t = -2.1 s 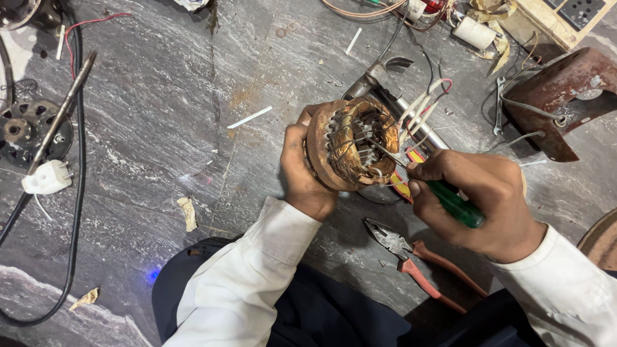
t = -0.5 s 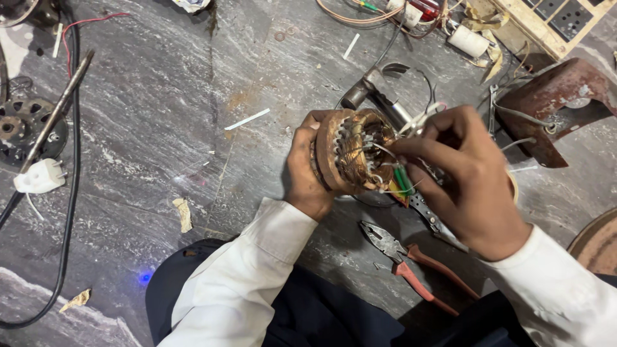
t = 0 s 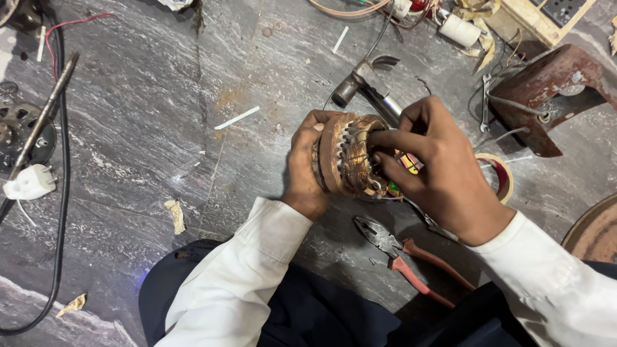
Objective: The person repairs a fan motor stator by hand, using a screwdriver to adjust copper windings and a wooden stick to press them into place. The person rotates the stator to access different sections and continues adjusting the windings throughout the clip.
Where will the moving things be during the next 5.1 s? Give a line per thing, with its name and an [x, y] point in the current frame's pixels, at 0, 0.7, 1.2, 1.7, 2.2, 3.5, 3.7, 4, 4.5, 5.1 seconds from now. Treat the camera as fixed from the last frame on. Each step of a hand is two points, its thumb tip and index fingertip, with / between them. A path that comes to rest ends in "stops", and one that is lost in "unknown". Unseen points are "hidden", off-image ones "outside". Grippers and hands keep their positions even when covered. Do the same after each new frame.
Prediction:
left hand: [319, 125]/[338, 117] [325, 133]/[343, 127] [321, 133]/[342, 126] [322, 130]/[342, 126] [320, 130]/[340, 124] [323, 133]/[341, 127] [325, 135]/[343, 129] [325, 134]/[343, 128] [306, 130]/[331, 123] [321, 131]/[341, 124]
right hand: [379, 166]/[373, 138] [378, 174]/[377, 154] [378, 171]/[376, 150] [378, 165]/[380, 154] [380, 160]/[379, 151] [372, 167]/[371, 157] [371, 166]/[371, 159] [371, 169]/[370, 160] [415, 115]/[408, 111] [375, 171]/[370, 146]

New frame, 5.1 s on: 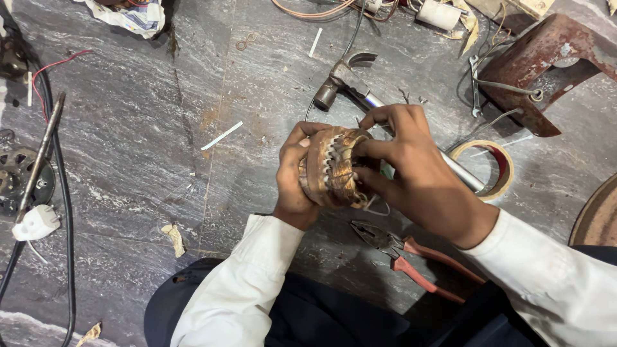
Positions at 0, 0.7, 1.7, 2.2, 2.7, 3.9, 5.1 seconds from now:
fan motor stator with copper windings: [335, 168] [346, 172] [327, 157] [334, 150] [383, 117] [395, 118] [403, 124]
left hand: [306, 141]/[326, 131] [316, 145]/[336, 133] [280, 138]/[311, 122] [268, 125]/[315, 119] [329, 139]/[314, 126] [336, 138]/[338, 133] [331, 132]/[337, 132]
right hand: [361, 176]/[353, 153] [359, 181]/[352, 174] [373, 137]/[432, 82] [383, 126]/[354, 139] [400, 119]/[377, 125] [415, 118]/[385, 134] [411, 140]/[383, 139]

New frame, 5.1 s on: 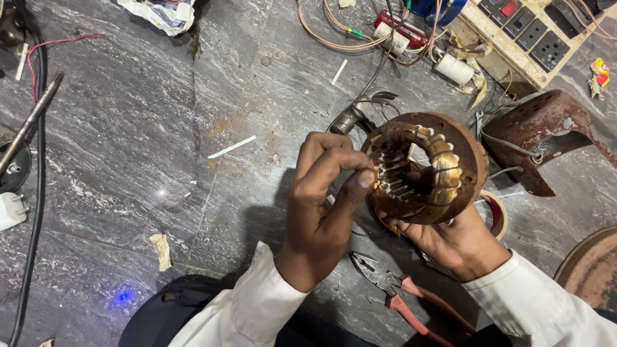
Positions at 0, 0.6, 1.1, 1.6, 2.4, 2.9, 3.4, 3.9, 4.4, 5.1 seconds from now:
fan motor stator with copper windings: [424, 168] [420, 170] [432, 162] [420, 176] [384, 196] [388, 208] [389, 209] [379, 194] [364, 171] [386, 167]
left hand: [372, 170]/[370, 169] [371, 172]/[374, 173] [355, 159]/[356, 118] [410, 253]/[376, 131] [401, 226]/[381, 162] [409, 245]/[372, 185] [409, 240]/[366, 187] [397, 221]/[363, 173] [348, 172]/[360, 147] [390, 214]/[350, 121]
right hand: [422, 181]/[391, 176] [422, 180]/[394, 174] [426, 177]/[390, 171] [416, 193]/[385, 198] [428, 191]/[423, 165] [405, 203]/[390, 197] [412, 207]/[390, 200] [401, 191]/[390, 187] [371, 212]/[383, 126] [422, 210]/[384, 123]

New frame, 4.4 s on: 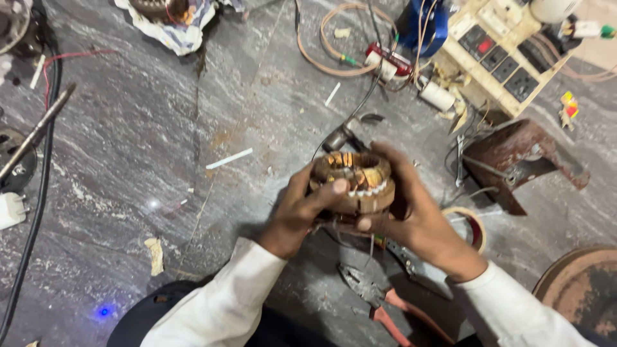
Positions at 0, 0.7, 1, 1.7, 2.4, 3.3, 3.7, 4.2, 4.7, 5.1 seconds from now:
fan motor stator with copper windings: [353, 185] [372, 182] [375, 179] [375, 187] [356, 194] [363, 195] [359, 185] [359, 188] [367, 194] [381, 209]
left hand: [338, 185]/[350, 164] [376, 221]/[341, 140] [351, 178]/[339, 138] [346, 176]/[342, 151] [327, 160]/[349, 161] [348, 175]/[354, 162] [310, 162]/[343, 153] [302, 162]/[353, 158] [310, 162]/[362, 164] [329, 173]/[378, 162]
right hand: [359, 223]/[370, 146] [404, 220]/[372, 143] [410, 210]/[372, 146] [402, 211]/[369, 151] [355, 233]/[367, 173] [354, 208]/[355, 200] [365, 211]/[375, 193] [371, 197]/[370, 163] [368, 190]/[353, 163] [388, 217]/[373, 168]

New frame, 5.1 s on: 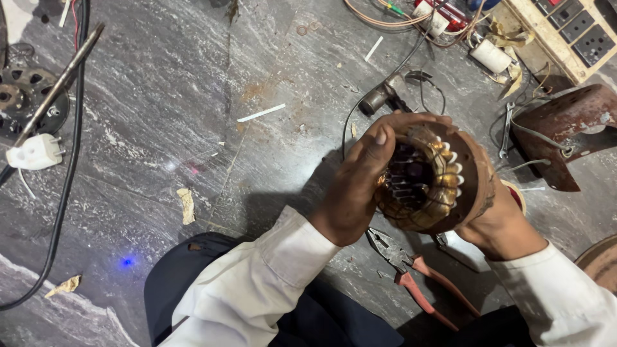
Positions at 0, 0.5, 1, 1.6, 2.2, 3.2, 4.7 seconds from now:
fan motor stator with copper windings: [432, 177] [444, 183] [445, 186] [413, 184] [401, 195] [408, 204] [406, 196]
left hand: [382, 131]/[434, 123] [393, 140]/[438, 137] [402, 141]/[441, 138] [385, 183]/[408, 151] [392, 199]/[403, 150] [399, 187]/[412, 157] [408, 199]/[400, 143]
right hand: [437, 186]/[422, 132] [450, 183]/[432, 145] [458, 202]/[431, 151] [425, 174]/[421, 157] [443, 190]/[428, 144] [421, 188]/[431, 160] [409, 176]/[422, 157]

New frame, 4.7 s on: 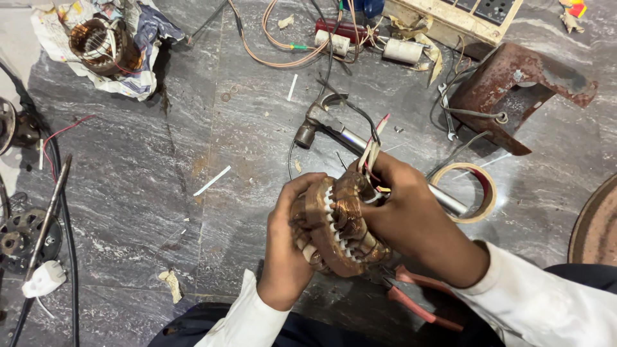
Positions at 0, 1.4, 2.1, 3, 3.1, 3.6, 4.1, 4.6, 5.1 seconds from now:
fan motor stator with copper windings: [341, 224] [309, 203] [333, 215] [345, 216] [346, 217] [318, 207] [317, 209] [329, 218] [328, 210]
left hand: [343, 226]/[322, 177] [307, 213]/[309, 169] [335, 219]/[327, 183] [328, 215]/[328, 185] [322, 218]/[330, 186] [317, 211]/[315, 175] [309, 201]/[318, 177] [332, 215]/[329, 187] [323, 207]/[321, 180]
right hand: [339, 205]/[350, 182] [363, 177]/[347, 173] [338, 199]/[334, 179] [338, 204]/[343, 184] [341, 199]/[345, 183] [345, 196]/[326, 176] [337, 197]/[331, 186] [337, 202]/[352, 189] [334, 197]/[340, 174]

